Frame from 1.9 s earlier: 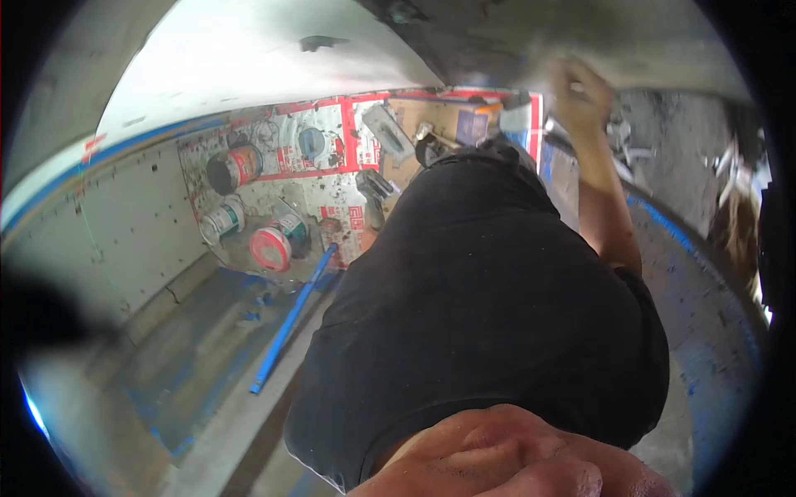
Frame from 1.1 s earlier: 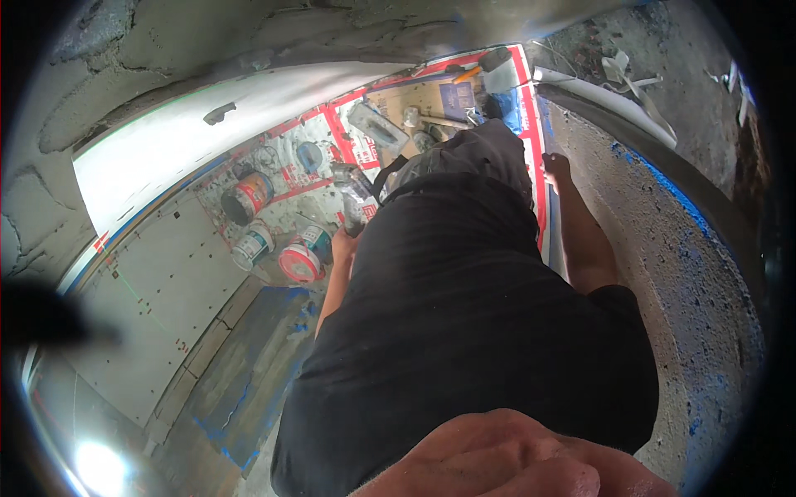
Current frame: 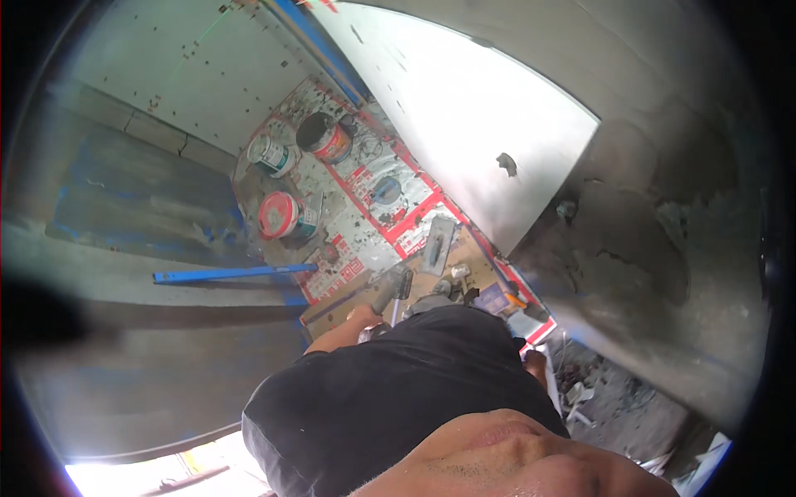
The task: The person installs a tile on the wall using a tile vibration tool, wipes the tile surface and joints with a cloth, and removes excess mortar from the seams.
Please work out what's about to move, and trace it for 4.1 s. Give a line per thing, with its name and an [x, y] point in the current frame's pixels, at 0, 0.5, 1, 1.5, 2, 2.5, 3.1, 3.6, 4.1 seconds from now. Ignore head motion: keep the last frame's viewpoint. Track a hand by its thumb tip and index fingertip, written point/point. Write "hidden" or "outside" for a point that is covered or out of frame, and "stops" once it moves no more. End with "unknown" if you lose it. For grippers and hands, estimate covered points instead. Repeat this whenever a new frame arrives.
mortar-covered cordless tile vibration tool: [396, 285] [393, 298] [381, 285] [340, 287] [364, 288] [378, 233] [392, 164] [398, 87] [386, 83]
left hand: [382, 322]/[371, 313] [391, 337]/[381, 332] [377, 323]/[369, 319] [354, 319]/[346, 319] [362, 324]/[356, 323] [351, 265]/[346, 255] [379, 151]/[386, 137] [360, 65]/[360, 63] [358, 79]/[349, 64]
right hand: [527, 360]/[530, 358] [538, 325]/[540, 323] [538, 318]/[539, 320] [508, 290]/[515, 294] [507, 312]/[509, 309] [472, 254]/[475, 255] [383, 195]/[405, 189] [392, 138]/[416, 119] [379, 122]/[402, 109]

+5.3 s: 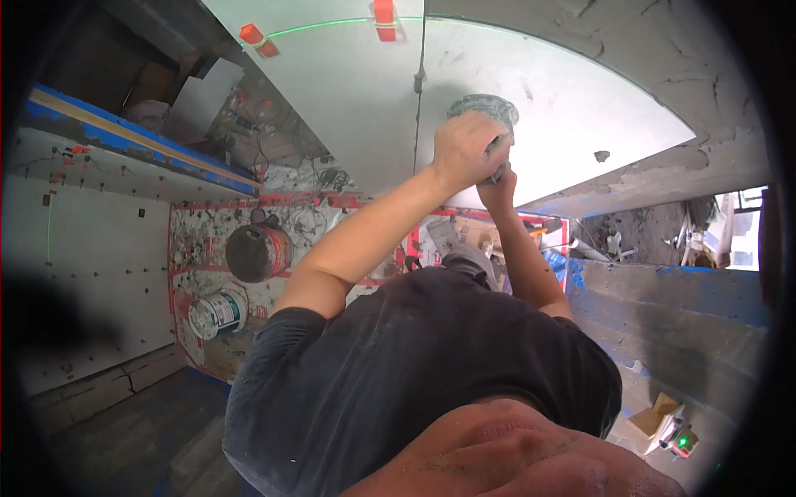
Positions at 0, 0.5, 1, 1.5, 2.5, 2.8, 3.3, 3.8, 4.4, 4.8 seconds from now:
mortar-covered cordless tile vibration tool: [485, 121] [493, 117] [497, 104] [513, 238] [512, 270] [525, 293] [486, 198] [456, 162] [454, 163] [457, 157]
left hand: [506, 140]/[502, 139] [521, 138]/[526, 124] [507, 114]/[510, 104] [448, 44]/[388, 29] [427, 177]/[403, 166] [439, 177]/[413, 163] [485, 198]/[478, 192] [462, 171]/[463, 170] [473, 181]/[477, 176] [483, 183]/[488, 177]
right hand: [472, 170]/[487, 152] [468, 168]/[481, 146] [456, 161]/[468, 137] [521, 267]/[524, 253] [527, 300]/[528, 289] [530, 321]/[532, 316] [486, 243]/[495, 212] [448, 208]/[458, 183] [442, 202]/[438, 193] [443, 200]/[443, 185]

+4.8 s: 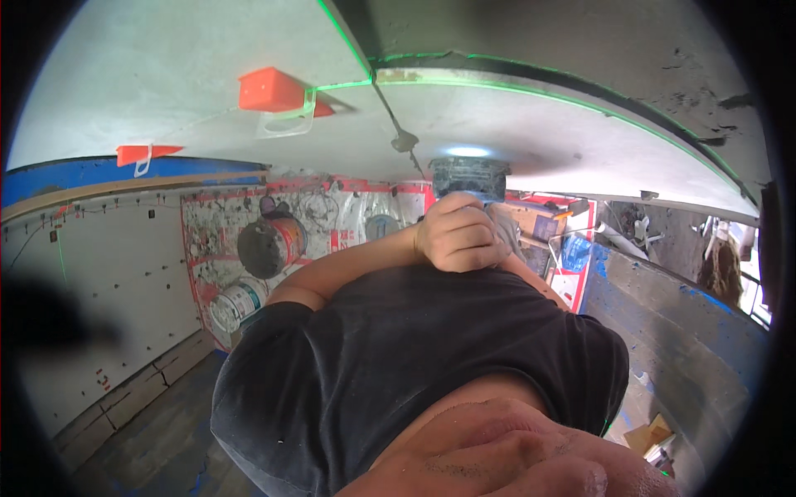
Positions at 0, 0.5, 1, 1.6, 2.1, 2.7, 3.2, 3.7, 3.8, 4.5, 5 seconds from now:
mortar-covered cordless tile vibration tool: [470, 181] [476, 169] [491, 146] [498, 160] [483, 179] [481, 169] [494, 247] [492, 342] [479, 340] [462, 298] [464, 208]
left hand: [497, 248]/[503, 249] [511, 256]/[520, 257] [517, 236]/[524, 244] [523, 215]/[522, 222] [514, 235]/[513, 223] [547, 254]/[552, 254] [429, 268]/[423, 257] [394, 347]/[383, 350] [393, 343]/[384, 343] [463, 176]/[419, 164] [460, 213]/[454, 198]
right hand: [456, 218]/[456, 199] [459, 216]/[466, 190] [460, 191]/[478, 159] [464, 204]/[473, 179] [452, 244]/[456, 190] [434, 219]/[443, 183] [496, 275]/[500, 263] [482, 367]/[493, 363] [473, 367]/[485, 359] [477, 326]/[481, 310] [456, 221]/[466, 206]

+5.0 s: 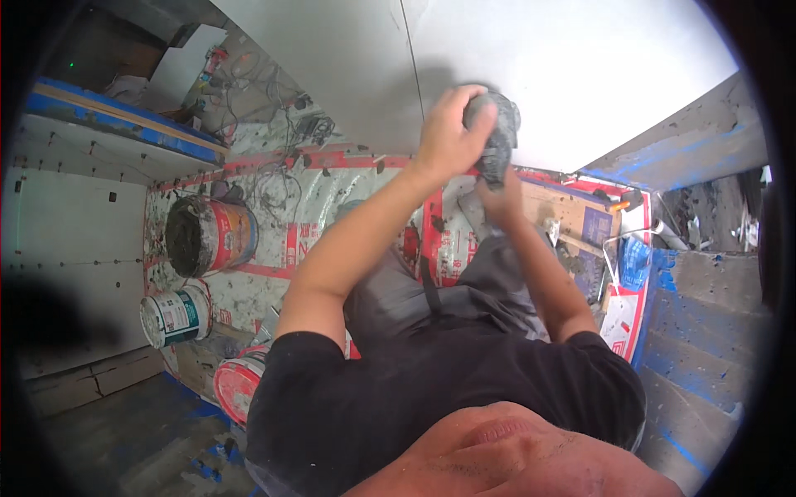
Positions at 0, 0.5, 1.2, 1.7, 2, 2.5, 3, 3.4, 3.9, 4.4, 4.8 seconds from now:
mortar-covered cordless tile vibration tool: [494, 133] [469, 74] [473, 15] [499, 22] [493, 99] [457, 27] [499, 26] [489, 154] [462, 222] [468, 215] [471, 200]
left hand: [489, 109]/[472, 85] [484, 74]/[479, 67] [545, 24]/[532, 16] outside [507, 47]/[512, 37] [550, 24]/[551, 20] outside [399, 94]/[397, 92] [434, 143]/[417, 131] [467, 143]/[433, 136] [467, 153]/[459, 152]
right hand: [478, 180]/[494, 155] [441, 138]/[452, 110] [427, 112]/[434, 80] [454, 47]/[462, 27] [469, 106]/[484, 88] [456, 108]/[462, 86] [467, 40]/[469, 33] [476, 183]/[477, 185] [456, 230]/[457, 236] [458, 232]/[455, 238] [460, 218]/[457, 222]

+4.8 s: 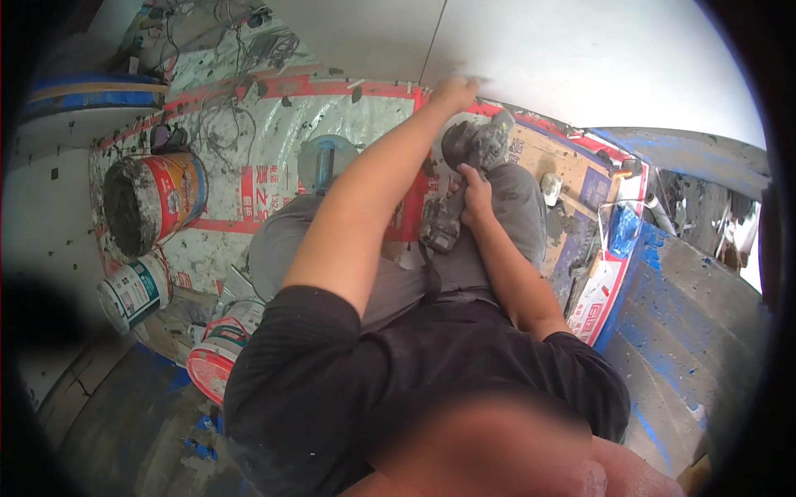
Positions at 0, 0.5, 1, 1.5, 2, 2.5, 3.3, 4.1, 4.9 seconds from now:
mortar-covered cordless tile vibration tool: [478, 147] [492, 69] [498, 70] [492, 79] [484, 86] [478, 89] [469, 97] [466, 106] [463, 105]
left hand: [477, 89]/[465, 85] [423, 24]/[421, 35] [406, 68]/[420, 69] [425, 81]/[435, 80] [418, 85]/[432, 88] [412, 88]/[426, 90] [408, 96]/[424, 102] [413, 101]/[424, 103] [409, 103]/[408, 100]
right hand: [462, 167]/[458, 171] [514, 128]/[528, 97] [538, 115]/[542, 90] [511, 126]/[524, 99] [516, 130]/[517, 104] [509, 129]/[508, 109] [495, 131]/[499, 115] [492, 134]/[492, 119] [487, 131]/[488, 119]

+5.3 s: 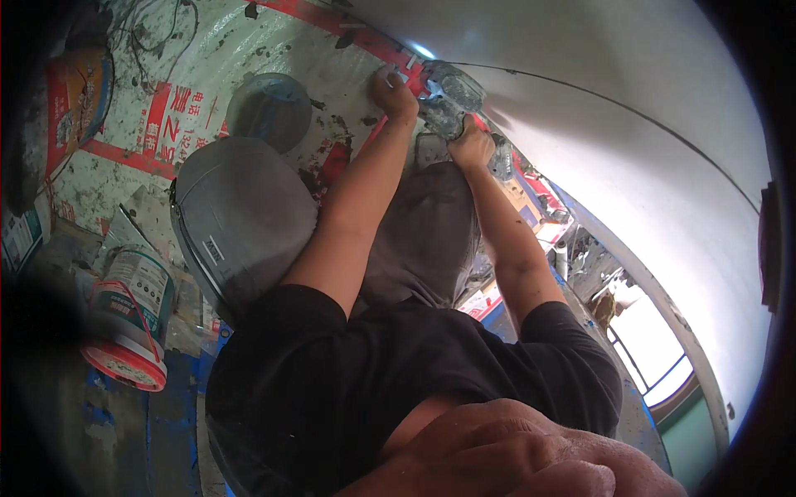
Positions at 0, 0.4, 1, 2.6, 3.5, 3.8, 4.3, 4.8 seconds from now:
mortar-covered cordless tile vibration tool: [446, 99] [454, 108] [457, 157] [444, 151] [449, 121] [444, 97] [446, 100] [446, 111]
left hand: [391, 73]/[389, 65] [416, 74]/[397, 66] [504, 88]/[461, 42] [477, 94]/outside unknown
right hand: [452, 133]/[464, 123] [472, 142]/[479, 127] [458, 197]/[472, 182] [442, 190]/[450, 182] [434, 118]/[433, 114] [429, 87]/[424, 92] [431, 91]/[426, 95] [427, 107]/[421, 104]

